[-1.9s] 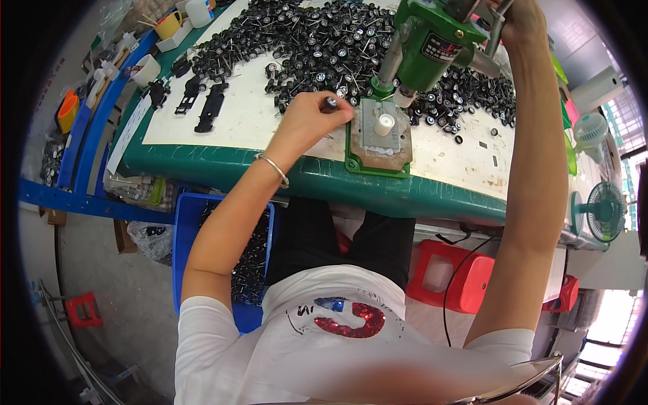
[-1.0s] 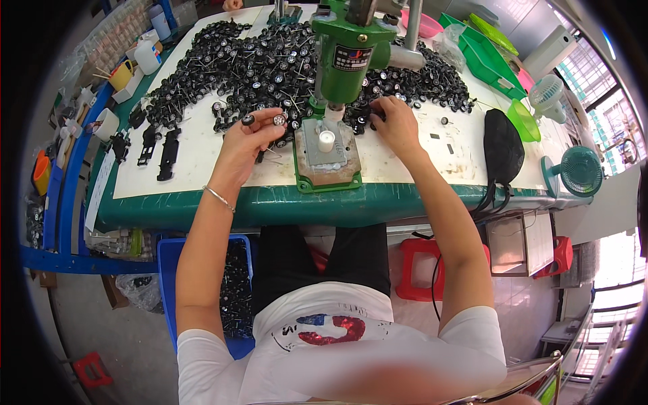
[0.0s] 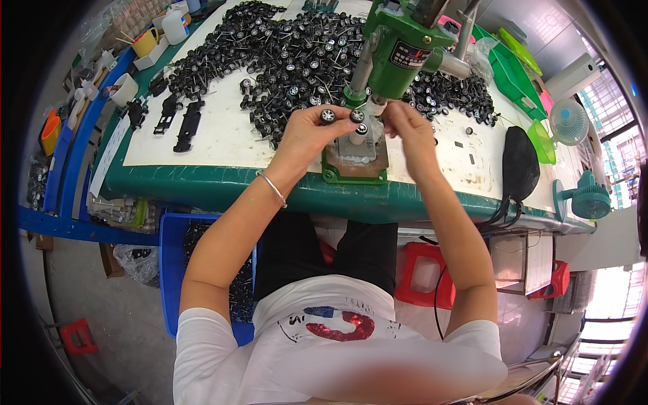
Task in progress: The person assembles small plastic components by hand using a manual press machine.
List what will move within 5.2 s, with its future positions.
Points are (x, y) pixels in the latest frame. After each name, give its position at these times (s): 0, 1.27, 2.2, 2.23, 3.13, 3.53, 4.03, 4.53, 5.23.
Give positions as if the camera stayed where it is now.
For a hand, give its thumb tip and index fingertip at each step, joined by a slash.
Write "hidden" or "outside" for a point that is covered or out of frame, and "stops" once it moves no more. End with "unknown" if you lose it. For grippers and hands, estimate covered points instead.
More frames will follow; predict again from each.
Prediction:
metal press lever: (466, 28) (483, 55) (469, 28) (473, 30) (465, 32) (465, 32) (465, 32) (465, 32) (472, 41)
bunch of black toy wheels on axles: (339, 116) (345, 114) (285, 137) (292, 137) (270, 125) (303, 124) (321, 112) (346, 115) (349, 114)
small black toy wheel: hidden hidden hidden hidden hidden (408, 117) (360, 127) stops
left hand: (353, 126)/(353, 118) (367, 123)/(366, 116) (299, 139)/(297, 136) (301, 141)/(298, 138) (292, 132)/(292, 128) (326, 121)/(327, 123) (348, 117)/(346, 118) (367, 124)/(367, 117) (370, 123)/(368, 116)
right hand: (391, 106)/(381, 101) (579, 29)/(562, 40) outside (488, 3)/outside (396, 124)/(398, 112) (408, 122)/(407, 115) (361, 137)/(366, 113) (474, 47)/(460, 33) outside

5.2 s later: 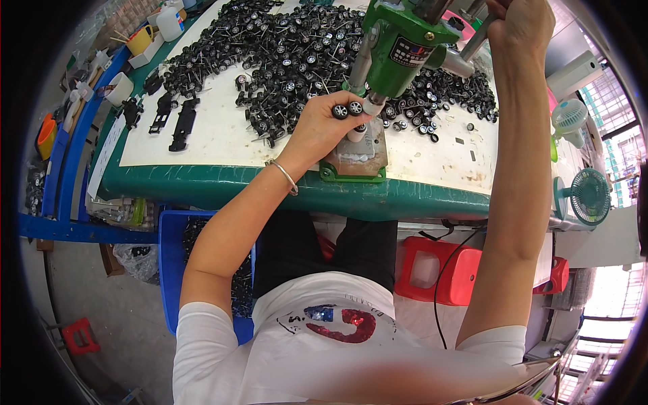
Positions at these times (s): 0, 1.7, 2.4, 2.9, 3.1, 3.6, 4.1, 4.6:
bunch of black toy wheels on axles: (347, 110) (343, 113) (342, 115) (337, 109) (314, 105) (301, 150) (279, 128) (307, 111)
small black toy wheel: hidden hidden hidden hidden hidden (413, 119) (373, 119) (360, 123)
left hand: (368, 120)/(367, 113) (366, 121)/(364, 110) (365, 123)/(364, 111) (361, 116)/(361, 110) (332, 99)/(332, 101) (296, 154)/(308, 143) (306, 134)/(306, 133) (334, 115)/(337, 114)

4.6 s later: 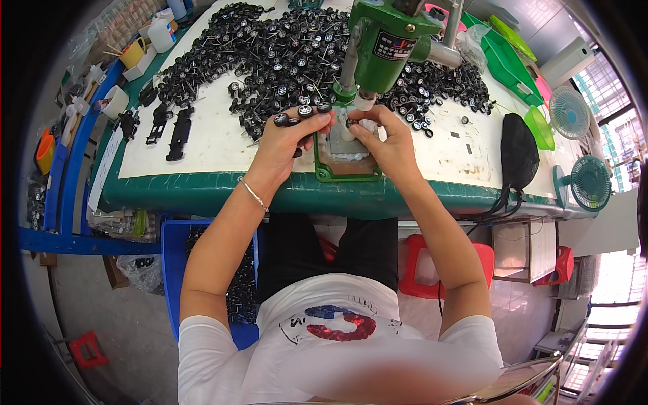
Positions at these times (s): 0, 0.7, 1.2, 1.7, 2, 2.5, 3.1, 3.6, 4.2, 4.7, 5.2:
metal press lever: (453, 21) (453, 21) (447, 25) (467, 42) (463, 40) (455, 19) (451, 24) (451, 24) (451, 24) (446, 18) (456, 29)
bunch of black toy wheels on axles: (299, 114) (330, 109) (329, 110) (328, 116) (331, 113) (266, 114) (280, 125) (283, 122) (319, 111) (329, 103) (332, 104)
small black toy wheel: hidden hidden hidden hidden hidden hidden hidden (371, 119) (353, 124) stops
left hand: (325, 116)/(329, 115) (360, 117)/(356, 111) (360, 117)/(356, 109) (357, 121)/(355, 110) (360, 120)/(357, 109) (291, 114)/(289, 115) (291, 130)/(287, 121) (302, 122)/(304, 114) (345, 119)/(339, 118) (358, 115)/(344, 107) (362, 116)/(352, 108)
right hand: (354, 131)/(356, 114) (475, 5)/outside unknown

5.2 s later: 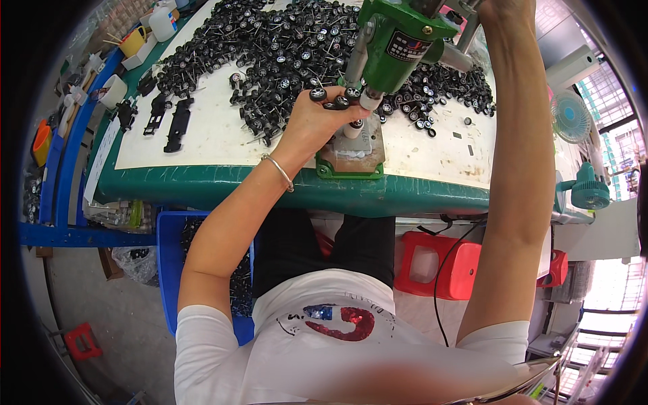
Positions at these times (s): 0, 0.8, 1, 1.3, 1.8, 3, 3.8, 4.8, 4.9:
metal press lever: (469, 31) (481, 46) (486, 52) (492, 53) (465, 23) (464, 21) (464, 21) (463, 28) (464, 29)
bunch of black toy wheels on axles: (335, 99) (331, 101) (332, 102) (332, 102) (289, 126) hidden hidden hidden hidden
bunch of black toy wheels on axles: hidden hidden hidden hidden hidden (284, 142) (310, 104) (355, 110) (353, 111)
small black toy wheel: hidden hidden hidden hidden hidden (368, 112) (354, 121) stops
left hand: (366, 113)/(356, 104) (362, 115)/(353, 107) (363, 116)/(351, 107) (362, 115)/(350, 104) (305, 100)/(307, 95) (278, 145)/(274, 139) (317, 114)/(323, 109) (365, 114)/(368, 107) (364, 114)/(367, 107)

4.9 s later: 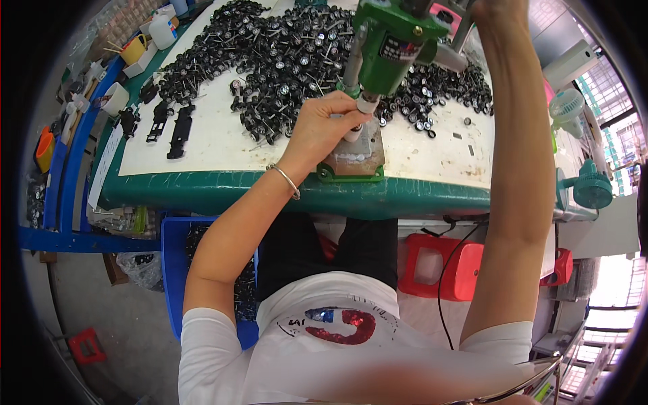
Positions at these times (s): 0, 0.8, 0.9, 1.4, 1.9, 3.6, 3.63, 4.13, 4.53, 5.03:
metal press lever: (463, 30) (488, 54) (481, 46) (464, 20) (463, 25) (463, 25) (463, 25) (462, 30) (474, 39) (477, 51)
bunch of black toy wheels on axles: (355, 114) (359, 120) (358, 118) (273, 113) hidden (342, 111) (341, 109) (337, 110) (338, 111) (339, 118)
left hand: (366, 117)/(369, 111) (367, 119)/(365, 105) (367, 120)/(365, 103) (284, 122)/(290, 119) (287, 131)/(287, 126) (367, 118)/(364, 113) (367, 117)/(364, 112) (366, 117)/(363, 111) stops

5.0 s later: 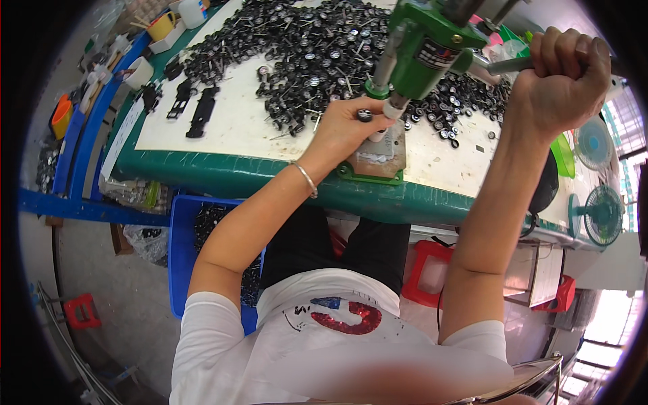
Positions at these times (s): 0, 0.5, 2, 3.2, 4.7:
metal press lever: (511, 65) (505, 36) (496, 35) (507, 48) (495, 36)
bunch of black toy wheels on axles: (363, 114) (310, 106) (338, 109) (369, 108) (306, 130)
left hand: (389, 122)/(392, 114) (332, 103)/(332, 98) (362, 115)/(361, 109) (388, 118)/(388, 111) (310, 135)/(307, 127)

